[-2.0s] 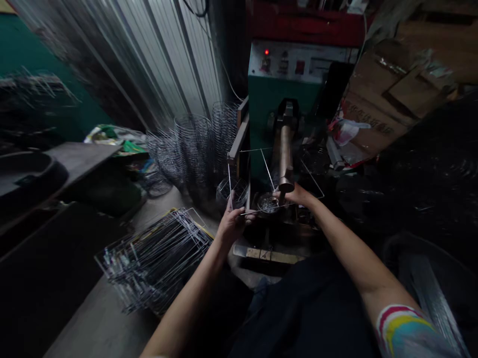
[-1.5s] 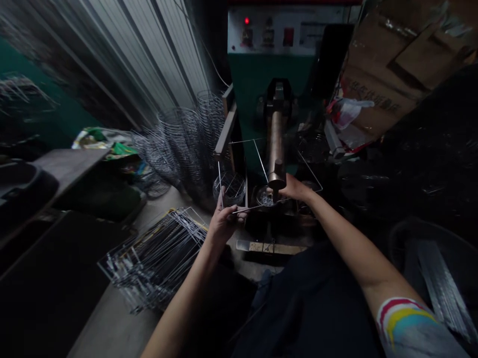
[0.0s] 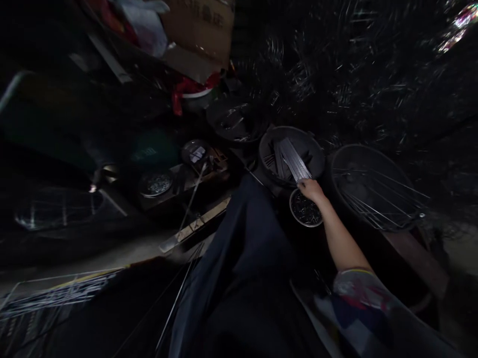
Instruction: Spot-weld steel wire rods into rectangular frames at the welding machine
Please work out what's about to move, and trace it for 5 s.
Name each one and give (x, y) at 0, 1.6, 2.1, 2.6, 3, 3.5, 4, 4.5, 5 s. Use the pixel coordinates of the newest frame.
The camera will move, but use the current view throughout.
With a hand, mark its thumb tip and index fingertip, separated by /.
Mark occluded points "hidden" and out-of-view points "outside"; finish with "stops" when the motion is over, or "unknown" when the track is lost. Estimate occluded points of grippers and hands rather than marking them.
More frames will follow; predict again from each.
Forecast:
rectangular wire frame: hidden (127, 228) (104, 234) (147, 217) (108, 228) (82, 225) (68, 221) stops

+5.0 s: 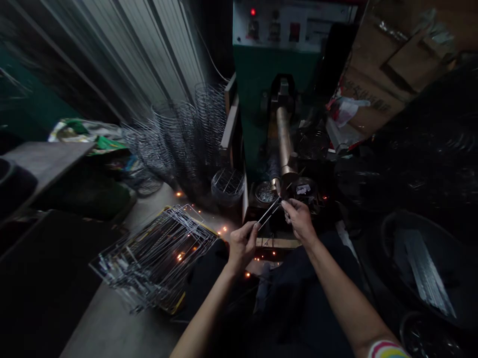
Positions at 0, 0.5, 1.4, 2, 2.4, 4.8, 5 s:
rectangular wire frame: (270, 211) (274, 208) (269, 209) (106, 279) hidden hidden hidden
rectangular wire frame: hidden hidden hidden hidden (214, 346) (255, 284) (236, 258)
left hand: (258, 227)/(262, 230) (261, 220)/(264, 224) (265, 220)/(267, 224) (75, 300)/(98, 292) (163, 316)/(168, 310) outside/(191, 322) outside/(178, 324)
right hand: (283, 202)/(287, 211) (285, 200)/(288, 206) (279, 237)/(281, 246) (262, 303)/(262, 301) (272, 294)/(272, 294) (414, 283)/(411, 264) (412, 293)/(404, 263)

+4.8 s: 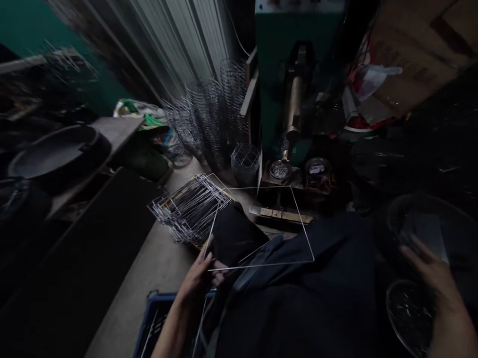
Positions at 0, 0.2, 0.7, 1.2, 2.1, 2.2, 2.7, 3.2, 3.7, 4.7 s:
rectangular wire frame: (258, 227) (245, 207) (274, 216) (290, 220) (298, 218) (298, 218) (296, 216) (295, 213) (295, 212) (287, 168)
straight steel rod: hidden (395, 229) (295, 213) (294, 214) (296, 218) (296, 218) (295, 215) (295, 212) (294, 212) (287, 166)
left hand: (217, 255)/(211, 239) (215, 255)/(203, 238) (236, 256)/(227, 237) (247, 253)/(240, 234) (252, 252)/(245, 230) (253, 253)/(245, 230) (252, 254)/(243, 230) (251, 251)/(242, 228) (250, 251)/(241, 228) (255, 198)/(244, 182)
right hand: (401, 246)/(406, 233) (390, 244)/(393, 225) (303, 267)/(296, 232) (294, 258)/(290, 225) (300, 272)/(294, 234) (301, 273)/(293, 235) (305, 270)/(293, 234) (304, 267)/(293, 231) (304, 267)/(292, 231) (292, 208)/(292, 181)

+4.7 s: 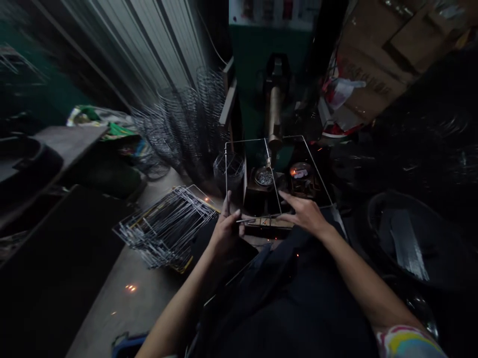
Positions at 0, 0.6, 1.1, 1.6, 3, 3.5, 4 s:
rectangular wire frame: (273, 177) (267, 147) (267, 145) (267, 145) hidden (286, 205) (293, 208)
straight steel rod: (273, 176) (264, 143) (264, 142) (265, 143) hidden hidden hidden
left hand: (241, 212)/(229, 194) (240, 171)/(230, 163) (239, 169)/(229, 160) (240, 169)/(230, 158) unknown
right hand: (281, 218)/(279, 191) (279, 173)/(272, 163) (279, 170)/(271, 162) (301, 153)/(302, 147) (393, 290)/(395, 288) (402, 290)/(400, 290) (400, 282)/(400, 281)

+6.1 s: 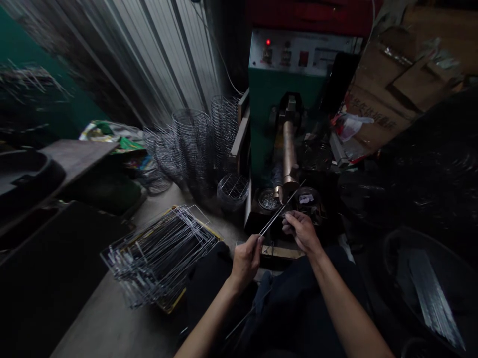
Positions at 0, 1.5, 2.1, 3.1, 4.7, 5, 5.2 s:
rectangular wire frame: (276, 215) (279, 212) (278, 210) (122, 266) hidden hidden hidden
left hand: (261, 240)/(265, 240) (268, 230)/(271, 231) (268, 224)/(271, 226) (101, 275)/(122, 271) (280, 248)/(285, 252) unknown
right hand: (286, 215)/(286, 218) (291, 206)/(291, 213) (289, 202)/(292, 211) (279, 284)/(281, 284) (404, 288)/(410, 292) (399, 281)/(403, 284) (405, 279)/(408, 281)

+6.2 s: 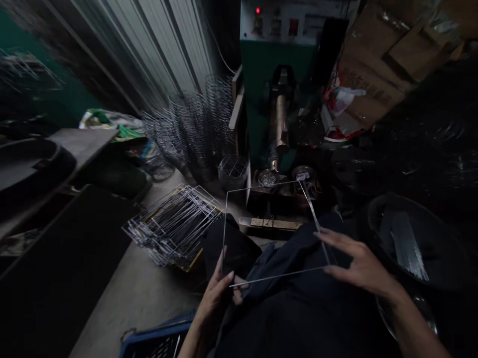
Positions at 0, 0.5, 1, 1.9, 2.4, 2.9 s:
straight steel rod: (314, 219) (286, 229) (286, 226) (285, 228) (291, 223) (298, 225)
left hand: (234, 271)/(223, 251) (242, 269)/(231, 249) (244, 265)/(230, 246) (243, 264)/(230, 245) stops
right hand: (326, 266)/(317, 235) (294, 276)/(285, 246) (291, 272)/(284, 243) (287, 268)/(281, 242) (292, 260)/(287, 236) (300, 259)/(295, 237)

